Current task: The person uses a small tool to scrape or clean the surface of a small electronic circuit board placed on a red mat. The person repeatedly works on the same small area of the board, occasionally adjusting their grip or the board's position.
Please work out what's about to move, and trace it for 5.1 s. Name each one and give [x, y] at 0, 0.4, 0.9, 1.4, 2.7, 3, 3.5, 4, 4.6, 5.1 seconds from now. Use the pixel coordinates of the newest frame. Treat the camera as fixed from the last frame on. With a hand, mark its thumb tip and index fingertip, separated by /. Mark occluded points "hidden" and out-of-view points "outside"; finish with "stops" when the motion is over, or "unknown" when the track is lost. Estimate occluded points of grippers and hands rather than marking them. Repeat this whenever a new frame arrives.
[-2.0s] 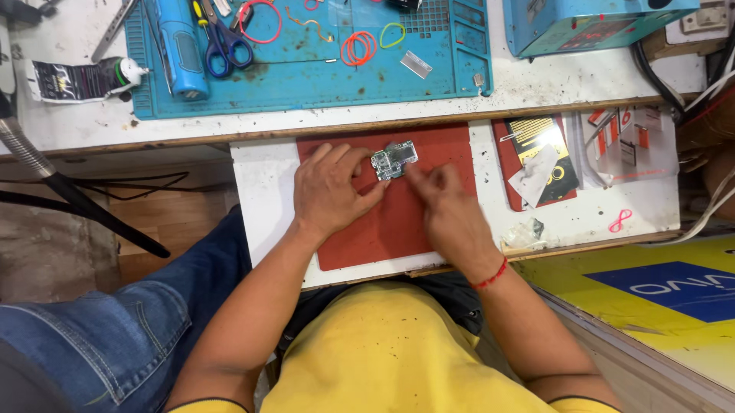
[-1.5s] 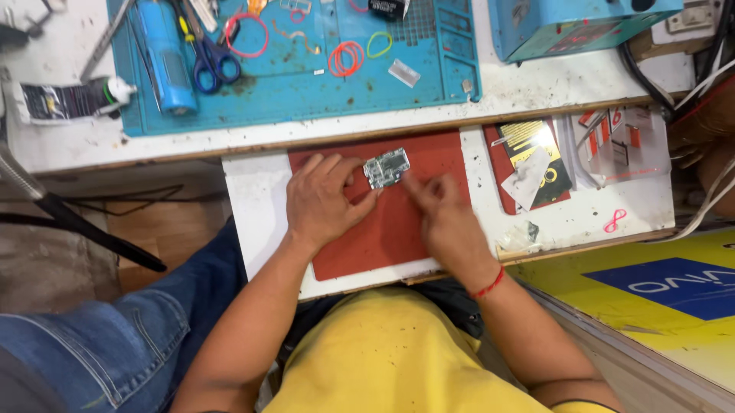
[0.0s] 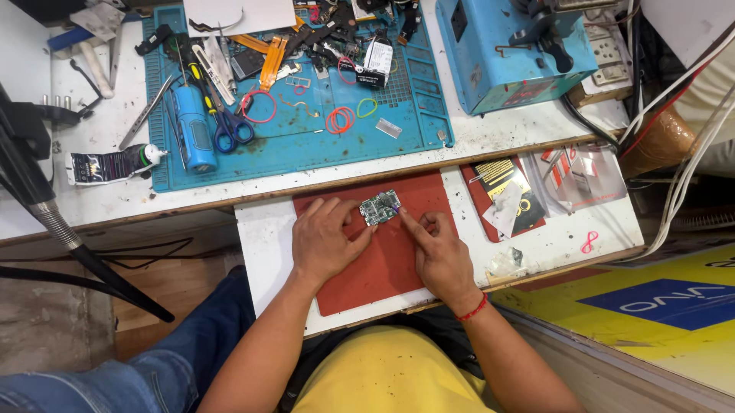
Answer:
small cleaning brush: [392, 204] [383, 217] [387, 210] [384, 214] [384, 210] [382, 212] [378, 218] [389, 212] [390, 208] [382, 217]
right hand: [421, 242]/[402, 210] [415, 253]/[393, 226] [411, 244]/[394, 219] [409, 242]/[393, 216] [412, 240]/[392, 215] [408, 239]/[390, 215] [412, 251]/[388, 226] [417, 242]/[397, 215] stops

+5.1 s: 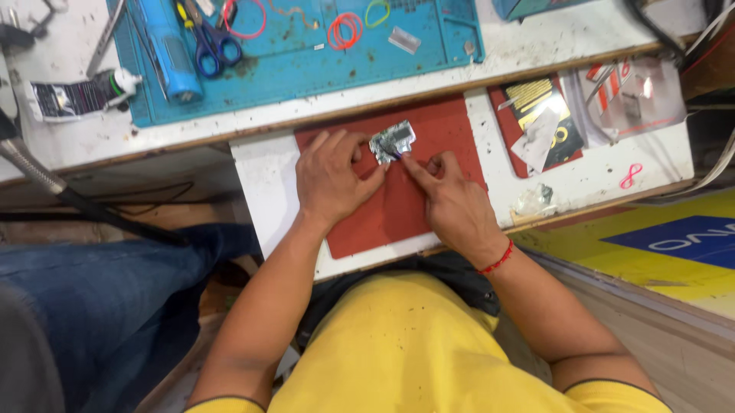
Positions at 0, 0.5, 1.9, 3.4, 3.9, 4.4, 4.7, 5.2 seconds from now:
small cleaning brush: [394, 151] [386, 156] [399, 154] [403, 145] [387, 146] [403, 150] [409, 125] [410, 134]
right hand: [438, 184]/[409, 151] [422, 195]/[393, 161] [429, 193]/[408, 159] [429, 182]/[412, 150] [430, 184]/[400, 154] [441, 186]/[414, 153] [440, 167]/[418, 133] [437, 176]/[412, 145]

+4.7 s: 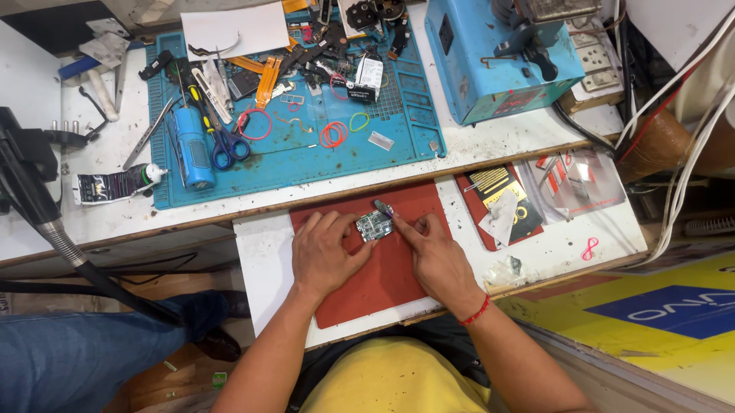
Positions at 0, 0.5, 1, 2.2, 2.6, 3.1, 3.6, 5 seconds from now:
small cleaning brush: [387, 210] [388, 218] [379, 236] [386, 233] [387, 218] [382, 229] [379, 238] [381, 236]
right hand: [416, 245]/[395, 216] [415, 253]/[391, 227] [416, 266]/[391, 239] [426, 267]/[396, 233] [420, 259]/[393, 230] [415, 261]/[388, 236] [416, 264]/[388, 238] [420, 266]/[392, 239]

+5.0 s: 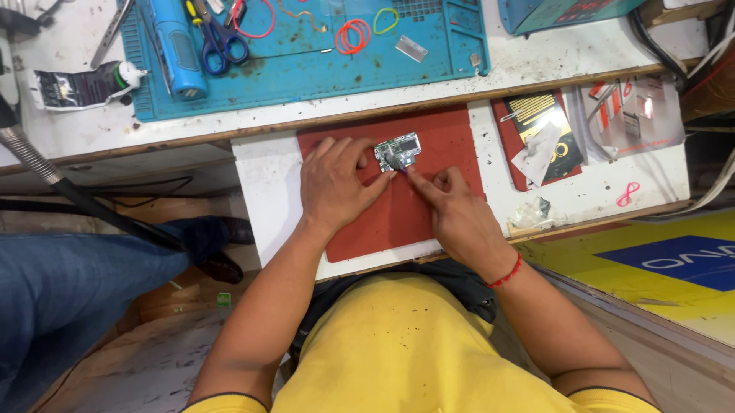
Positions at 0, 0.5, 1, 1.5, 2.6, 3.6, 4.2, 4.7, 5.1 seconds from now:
small cleaning brush: [400, 163] [413, 158] [416, 160] [405, 162] [416, 148] [398, 155] [392, 167] [389, 162] [385, 166]
left hand: [389, 176]/[374, 146] [385, 179]/[372, 153] [388, 180]/[372, 157] [389, 178]/[371, 161] [388, 177]/[371, 156] stops
right hand: [439, 199]/[412, 167] [447, 204]/[420, 164] [450, 201]/[425, 162] [436, 199]/[413, 166] [444, 192]/[421, 156] [434, 190]/[409, 159] [424, 200]/[399, 169] [423, 198]/[398, 166] [422, 203]/[393, 168]

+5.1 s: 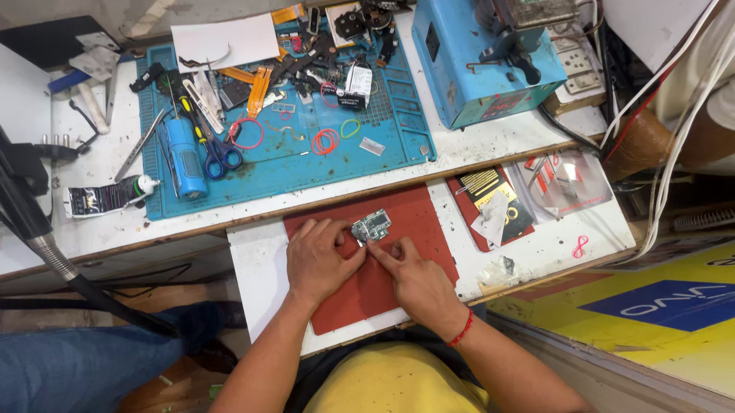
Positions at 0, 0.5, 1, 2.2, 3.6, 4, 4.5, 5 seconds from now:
small cleaning brush: [364, 239] [364, 236] [371, 230] [372, 234] [378, 230] [379, 227] [378, 234] [376, 238]
right hand: [400, 268]/[371, 240] [401, 269]/[372, 242] [404, 252]/[379, 228] [405, 264]/[380, 237] [409, 262]/[385, 233] [406, 260]/[387, 231] [411, 270]/[385, 242] [407, 269]/[382, 242]

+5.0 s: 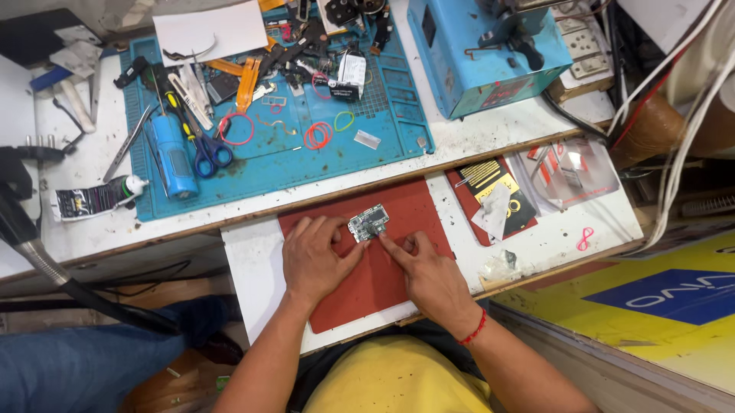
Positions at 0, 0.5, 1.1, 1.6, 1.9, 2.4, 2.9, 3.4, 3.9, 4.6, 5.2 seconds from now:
small cleaning brush: [374, 232] [372, 220] [361, 230] [370, 231] [373, 229] [471, 154] [365, 226] [373, 228] [368, 225] [373, 230] [389, 217]
right hand: [405, 263]/[380, 236] [400, 248]/[376, 225] [399, 259]/[371, 231] [402, 259]/[375, 234] [405, 255]/[379, 233] [482, 209]/[473, 169] [405, 258]/[374, 231] [415, 266]/[382, 233] [405, 254]/[376, 228] [409, 260]/[380, 234] [419, 250]/[398, 217]

